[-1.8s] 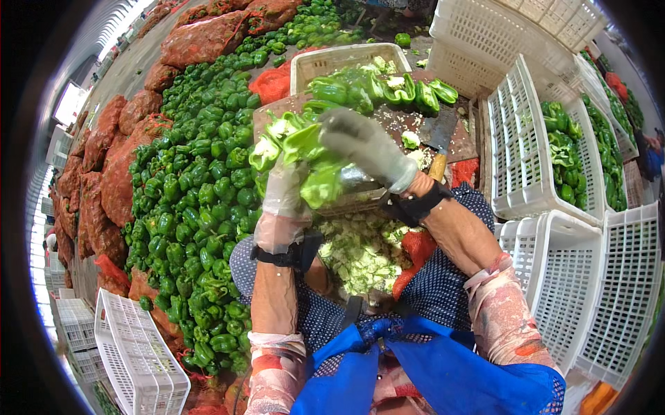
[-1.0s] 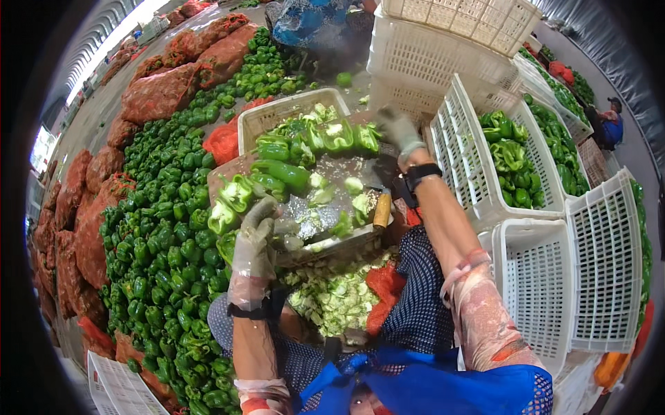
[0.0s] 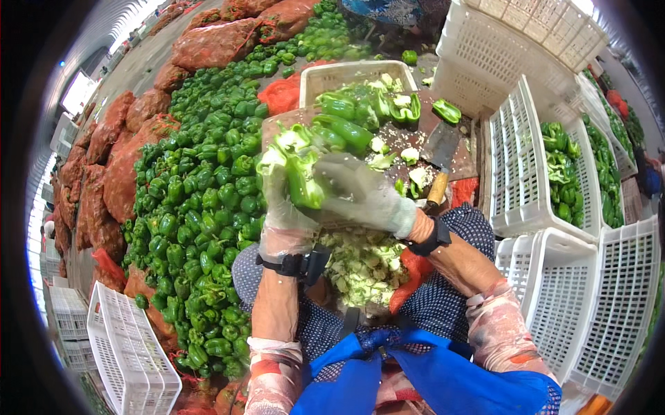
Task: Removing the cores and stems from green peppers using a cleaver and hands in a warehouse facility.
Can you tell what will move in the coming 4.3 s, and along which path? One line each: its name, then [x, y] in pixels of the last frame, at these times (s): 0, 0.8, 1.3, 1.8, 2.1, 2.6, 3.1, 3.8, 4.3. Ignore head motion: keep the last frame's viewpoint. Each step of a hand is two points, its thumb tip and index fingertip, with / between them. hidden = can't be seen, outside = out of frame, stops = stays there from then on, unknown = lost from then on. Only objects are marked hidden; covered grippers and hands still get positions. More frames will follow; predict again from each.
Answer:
green pepper half: [303, 178] [304, 167] [312, 175] [321, 174] [310, 195] [311, 179] [322, 177] [288, 196] [318, 187]
left hand: [271, 161]/[301, 146] [315, 184]/[311, 168] [334, 186]/[306, 144] [302, 169]/[318, 149] [296, 164]/[320, 156] [288, 153]/[310, 144] [317, 162]/[324, 145] [252, 176]/[290, 160] [291, 168]/[322, 151]
right hand: [326, 197]/[319, 158] [323, 180]/[325, 169] [325, 178]/[331, 159] [321, 196]/[322, 165] [319, 211]/[323, 185] [313, 190]/[315, 172] [330, 161]/[325, 160] [328, 226]/[318, 212] [327, 191]/[317, 188]

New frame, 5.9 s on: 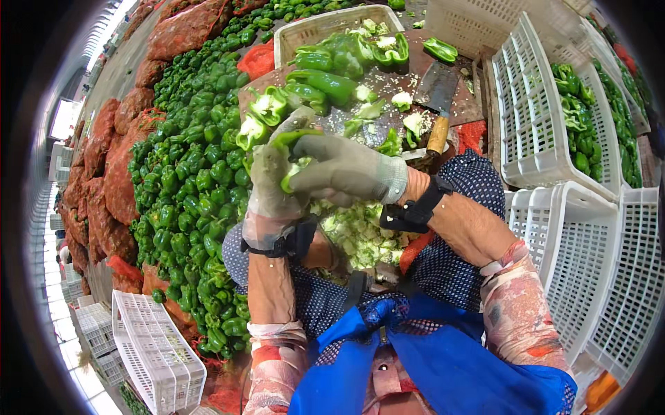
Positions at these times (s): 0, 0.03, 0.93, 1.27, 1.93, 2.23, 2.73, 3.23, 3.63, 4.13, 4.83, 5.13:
cleaver with wooden handle: [439, 102] [439, 102] [439, 102] [439, 102] [439, 102] [439, 102] [439, 102] [439, 102] [439, 102] [439, 102] [419, 102] [401, 104]
green pepper half: [295, 160] [295, 159] [277, 145] [328, 97] [562, 53] hidden hidden hidden hidden hidden hidden hidden
green pepper half: hidden hidden hidden hidden [300, 158] [300, 158] [306, 151] [335, 109] [322, 127] [334, 124] [353, 122] [361, 123]
green pepper half: hidden hidden hidden hidden [269, 166] [269, 166] [289, 145] [306, 128] [303, 128] stops
left hand: [263, 145]/[308, 126] [262, 144]/[307, 126] [238, 143]/[275, 117] [245, 133]/[281, 105] [228, 148]/[236, 132] [257, 156]/[251, 147] [295, 148]/[280, 132] [313, 136]/[299, 121] [319, 132]/[313, 115] [332, 133]/[335, 114] [337, 120]/[330, 105] [352, 119]/[340, 107]
right hand: [294, 180]/[283, 164] [294, 179]/[283, 163] [309, 170]/[299, 130] [365, 102]/[326, 80] [563, 74]/[545, 44] [434, 52]/[414, 52] [310, 140]/[326, 136] [354, 106]/[361, 97] [343, 119]/[345, 113] [430, 115]/[454, 108] [431, 139]/[441, 113] [423, 153]/[428, 118]

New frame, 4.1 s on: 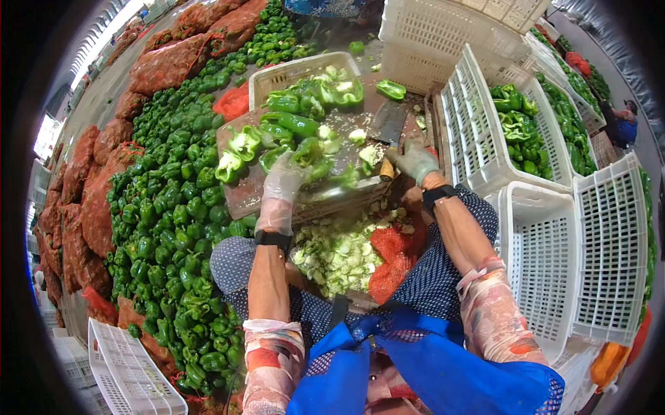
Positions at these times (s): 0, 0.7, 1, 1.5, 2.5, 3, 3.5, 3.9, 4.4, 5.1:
cleaver with wooden handle: [388, 137] [384, 134] [370, 134] [362, 148] [350, 120] [346, 132] stops
green pepper half: [311, 158] [327, 153] [333, 158] [328, 158] [307, 154] [287, 160] [289, 155] [315, 137] [335, 93] hidden
left hand: [308, 167]/[311, 150] [314, 153]/[308, 141] [326, 155]/[315, 145] [322, 149]/[316, 146] [304, 161]/[298, 149] [275, 163]/[266, 146] [273, 172]/[265, 156] [303, 158]/[303, 149] [242, 159]/[246, 150] [192, 171]/[201, 157]
right hand: [392, 148]/[413, 141] [391, 165]/[399, 144] [384, 174]/[387, 147] [378, 176]/[380, 164] [316, 159]/[318, 141] [334, 141]/[339, 134] [306, 158]/[308, 146] [319, 144]/[322, 121] [343, 92]/[341, 89] [438, 64]/[421, 66]

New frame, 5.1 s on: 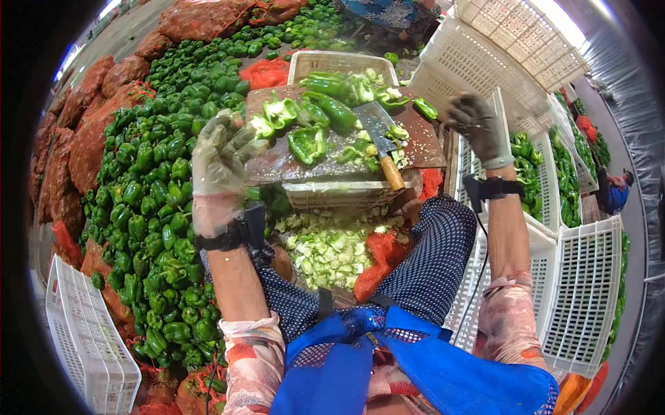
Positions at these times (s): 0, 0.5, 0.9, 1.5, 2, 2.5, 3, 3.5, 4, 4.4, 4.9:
cleaver with wooden handle: [380, 140] [380, 140] [380, 140] [380, 132] [322, 145] [332, 130] [398, 120] [391, 140] stops
green pepper half: [308, 144] [305, 146] [284, 121] [304, 148] [303, 149] [308, 145] [306, 149] [302, 156] [320, 128] stops
left hand: [217, 124]/[228, 112] [233, 128]/[240, 118] [292, 137]/[292, 124] [304, 152]/[298, 146] [299, 149]/[295, 144] [298, 149]/[292, 142] [294, 149]/[289, 145] [292, 157]/[286, 161] [312, 142]/[306, 131] [323, 144]/[316, 127] [321, 140]/[315, 128]
right hand: [478, 96]/[461, 93] [316, 142]/[324, 137] [309, 136]/[316, 118] [394, 153]/[397, 142] [346, 165]/[344, 150] [351, 152]/[347, 141] [403, 139]/[409, 132] [349, 155]/[354, 143] [328, 146]/[316, 144] [330, 143]/[337, 113] [341, 117]/[339, 111]

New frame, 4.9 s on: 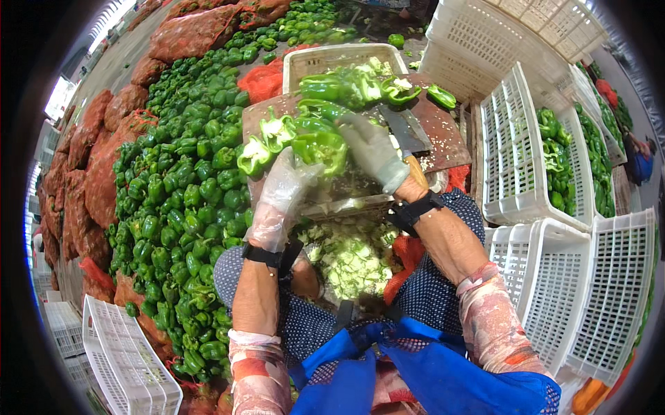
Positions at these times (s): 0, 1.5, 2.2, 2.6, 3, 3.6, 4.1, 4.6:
green pepper half: [321, 150] [299, 144] [357, 127] [442, 99] hidden hidden hidden hidden
narrow green pepper piece: [441, 96] [441, 96] [441, 96] [441, 96] [441, 96] [443, 89] [324, 163] [340, 154]
left hand: [323, 160]/[316, 145] [303, 155]/[314, 134] [254, 144]/[257, 126] [270, 140]/[273, 122] [302, 137]/[300, 123] [324, 136]/[323, 130] [272, 144]/[314, 131] [314, 141]/[325, 122]
right hand: [344, 127]/[341, 119] [322, 148]/[320, 115] [371, 116]/[367, 101] [441, 104]/[425, 98] [490, 82]/[485, 85] [431, 103]/[435, 84] [340, 176]/[334, 141] [347, 133]/[342, 128]

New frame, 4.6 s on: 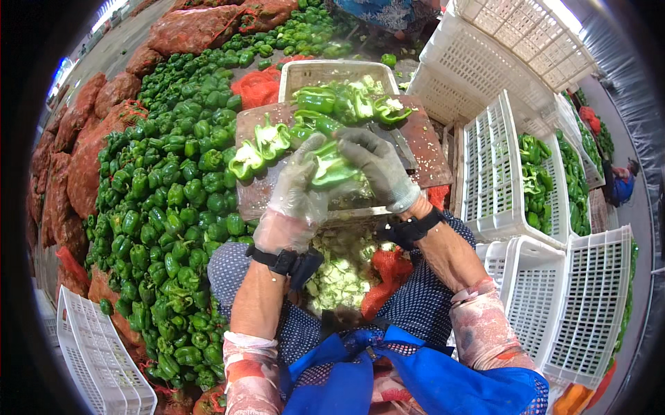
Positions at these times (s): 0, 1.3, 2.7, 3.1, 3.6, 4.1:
narrow green pepper piece: [335, 166] [307, 162] hidden hidden hidden hidden
green pepper half: [393, 112] [393, 112] [393, 112] [385, 119] [320, 140] [273, 167]
left hand: [314, 152]/[323, 135] [300, 166]/[299, 144] [309, 151]/[308, 138] [310, 166]/[307, 146] [306, 146]/[329, 140] [290, 157]/[300, 129]
right hand: [345, 147]/[339, 142] [329, 164]/[330, 155] [407, 112]/[409, 108] [396, 120]/[399, 107] [358, 131]/[360, 106] [348, 100]/[334, 105]

